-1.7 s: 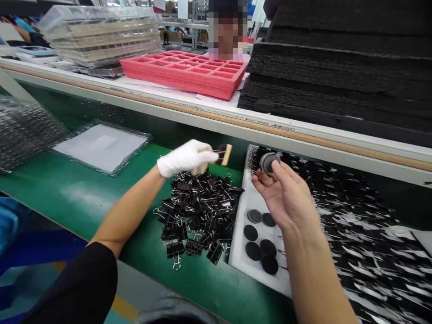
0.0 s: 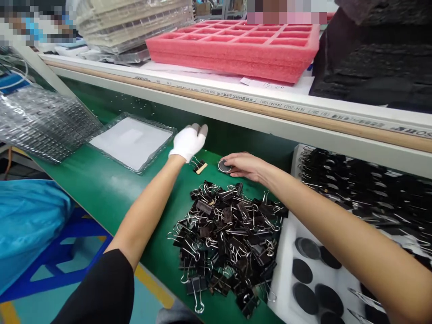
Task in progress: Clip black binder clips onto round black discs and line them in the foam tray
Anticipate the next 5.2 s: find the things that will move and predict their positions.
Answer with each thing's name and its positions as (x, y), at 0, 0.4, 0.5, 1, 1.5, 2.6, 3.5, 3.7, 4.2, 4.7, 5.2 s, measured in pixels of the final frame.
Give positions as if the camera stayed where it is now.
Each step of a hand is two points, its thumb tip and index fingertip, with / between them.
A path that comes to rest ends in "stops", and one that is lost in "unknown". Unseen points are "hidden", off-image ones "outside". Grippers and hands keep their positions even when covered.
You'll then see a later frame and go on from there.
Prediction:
black binder clip with tan strip: (200, 167) (199, 166) (199, 167) (200, 167) (202, 167) (203, 164) (203, 165) (203, 165) (210, 167) stops
watch case with black disc: (225, 166) (222, 167) (220, 167) (209, 170) (209, 171) (211, 167) (211, 168) (211, 168) (218, 171) stops
black binder clip: hidden hidden hidden hidden hidden (236, 170) (228, 176) (227, 174) (228, 175) (224, 174) (222, 173)
left hand: (205, 127)/(199, 138) (201, 138)/(201, 140) (200, 137)/(199, 141) (198, 138)/(198, 141) (198, 138)/(197, 142) (204, 150)/(198, 163) (205, 150)/(198, 165) (206, 150)/(198, 165) (213, 154)/(202, 167) stops
right hand: (221, 165)/(220, 161) (220, 175)/(215, 166) (219, 177)/(214, 166) (205, 176)/(207, 168) (203, 178)/(208, 169) (232, 178)/(234, 172) (223, 146)/(225, 150) (227, 149)/(228, 153) (232, 151)/(231, 154) (225, 147)/(225, 157) (219, 158)/(221, 164)

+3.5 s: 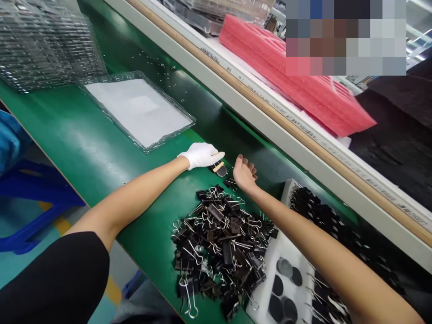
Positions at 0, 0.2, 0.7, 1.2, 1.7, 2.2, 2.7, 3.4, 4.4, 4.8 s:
black binder clip with tan strip: (217, 167) (218, 166) (223, 171) (222, 170) (222, 170) (245, 186) (278, 224) (324, 241) (300, 230) (298, 232)
watch case with black disc: (221, 172) (222, 172) (227, 176) (225, 174) (225, 174) (250, 189) (285, 230) (324, 251) (305, 239) (304, 241)
black binder clip: (230, 184) (229, 182) (231, 183) (229, 181) (231, 181) (258, 195) (299, 243) (333, 264) (315, 250) (313, 250)
left hand: (224, 153)/(209, 164) (225, 154)/(210, 164) (230, 159)/(213, 167) (229, 160)/(212, 168) (229, 159)/(212, 166) (267, 163)/(252, 174) (293, 212)/(262, 212) (338, 237)/(312, 229) (301, 241)/(296, 227) (300, 244)/(300, 228)
right hand: (240, 155)/(236, 159) (242, 159)/(237, 163) (245, 163)/(240, 165) (242, 157)/(234, 165) (232, 165)/(231, 171) (268, 199)/(262, 195) (297, 257)/(296, 209) (297, 279)/(284, 260) (294, 285)/(282, 263) (298, 286)/(284, 267)

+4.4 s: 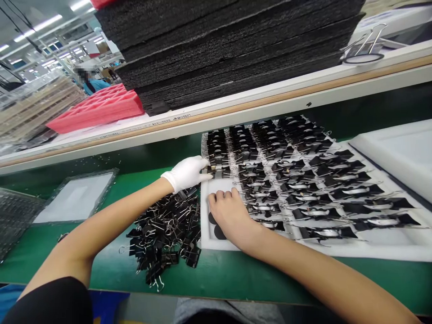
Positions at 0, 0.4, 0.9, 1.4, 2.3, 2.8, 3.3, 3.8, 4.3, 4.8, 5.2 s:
round metal watch case: (63, 238) (63, 238) (84, 233) (106, 229) (140, 182) (141, 179) (143, 179) (145, 185) (147, 187) (149, 187) (138, 190)
round black disc: hidden hidden hidden (176, 200) (142, 180) (141, 177) (143, 177) (145, 183) (148, 185) (150, 186) (140, 189)
black binder clip: hidden hidden hidden hidden hidden hidden hidden (163, 179) (161, 181) (160, 179) (155, 185)
left hand: (210, 177)/(206, 171) (212, 179)/(207, 169) (61, 220)/(54, 220) (114, 227)/(112, 221) (130, 172)/(146, 174) (144, 175)/(144, 168) (146, 177)/(147, 168) (142, 181)/(147, 174) (152, 190)/(150, 183) (155, 190)/(151, 186) (145, 193)/(142, 189)

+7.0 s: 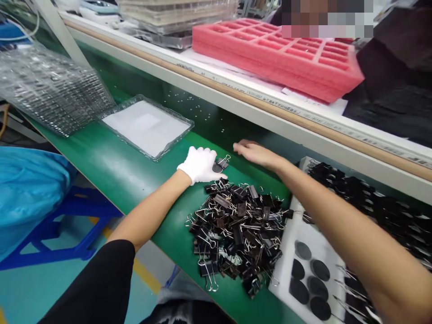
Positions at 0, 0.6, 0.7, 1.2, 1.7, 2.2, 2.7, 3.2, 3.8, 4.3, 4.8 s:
round metal watch case: (217, 168) (218, 173) (219, 171) (216, 166) (216, 167) (219, 167) (220, 168) (223, 154) (342, 220) (344, 232) (338, 237)
round black disc: (217, 167) (218, 172) (219, 170) (216, 165) (216, 166) (219, 166) (220, 167) (223, 152) (344, 216) (345, 230) (339, 235)
black binder clip: (223, 163) (212, 166) (212, 166) (208, 162) (208, 164) (211, 164) (212, 165) (214, 155) (324, 211) (326, 222) (322, 226)
black binder clip: hidden (240, 183) (239, 173) (225, 168) (226, 169) (227, 169) (228, 169) (233, 155) (361, 227) (360, 243) (353, 247)
left hand: (223, 176)/(212, 159) (213, 175)/(222, 158) (214, 173)/(218, 162) (211, 169)/(208, 161) (211, 169)/(207, 163) (214, 170)/(211, 164) (216, 171)/(213, 165) (219, 156)/(213, 163) (226, 145)/(225, 158) (228, 149)/(225, 157) (228, 149)/(225, 158)
right hand: (232, 145)/(234, 153) (242, 187)/(247, 186) (239, 175)/(244, 176) (222, 165)/(233, 173) (224, 142)/(223, 148) (229, 144)/(228, 149) (230, 144)/(229, 150) (226, 134)/(222, 149) (330, 218)/(321, 206) (326, 236)/(328, 229) (328, 237)/(331, 235)

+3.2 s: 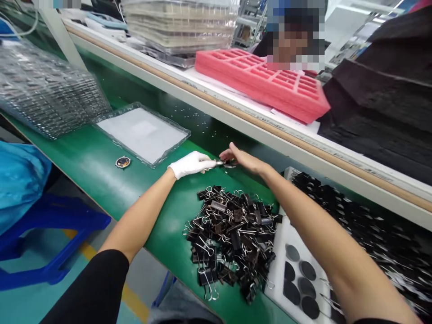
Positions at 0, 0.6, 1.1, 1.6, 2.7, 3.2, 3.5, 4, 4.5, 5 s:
round metal watch case: (220, 163) (325, 221) (325, 234) (322, 239) (322, 236) hidden hidden hidden hidden hidden
round black disc: (220, 161) (326, 218) (326, 232) (323, 237) (323, 234) hidden hidden hidden hidden hidden
black binder clip: (212, 163) (309, 213) (311, 225) (308, 230) (307, 227) hidden hidden hidden hidden hidden
black binder clip: (229, 164) (339, 227) (339, 243) (334, 247) hidden hidden hidden hidden hidden hidden
round metal watch case: (123, 163) (123, 163) (123, 163) (123, 163) (123, 163) (128, 168) (131, 171) (214, 171) (217, 171) (219, 173)
round black disc: hidden (293, 249) (293, 249) (293, 249) (293, 249) (270, 217) (259, 200) (241, 175) (221, 170) (219, 172)
left hand: (217, 164)/(210, 171) (225, 154)/(221, 167) (226, 158)/(221, 166) (225, 158)/(221, 166) (226, 161)/(222, 168) (153, 152)/(140, 142) (141, 173)/(132, 171) (217, 178)/(215, 162) (222, 180)/(223, 165) (222, 178)/(225, 159)
right hand: (223, 145)/(219, 158) (315, 220)/(307, 210) (312, 238)/(313, 232) (313, 240)/(315, 238) (313, 247)/(315, 241) unknown

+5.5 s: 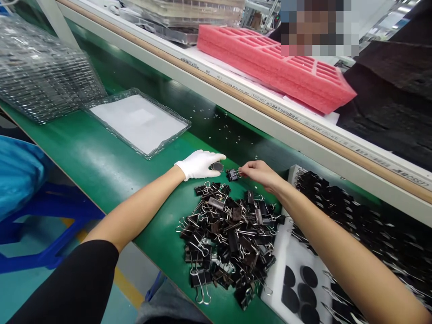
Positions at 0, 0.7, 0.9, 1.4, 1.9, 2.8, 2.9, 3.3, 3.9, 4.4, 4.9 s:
black binder clip: (233, 175) (231, 174) (230, 174) (228, 175) (228, 176) (229, 174) (225, 169) (212, 160) (206, 166) stops
black binder clip: hidden hidden hidden hidden hidden hidden hidden (226, 191) (231, 172) (223, 174) (222, 175)
left hand: (219, 173)/(225, 159) (219, 173)/(223, 169) (219, 173)/(222, 168) (217, 175)/(225, 159) (219, 176)/(227, 160) (222, 176)/(228, 160) (221, 174)/(225, 157) (210, 178)/(219, 161) (211, 175)/(207, 163) stops
right hand: (239, 170)/(240, 174) (238, 169)/(238, 173) (237, 170)/(239, 175) (231, 147)/(229, 151) (235, 150)/(231, 157) (237, 147)/(233, 153) (237, 147)/(232, 152) (227, 188)/(226, 189) (233, 168)/(238, 171) (221, 160)/(231, 171) (227, 145)/(223, 152)

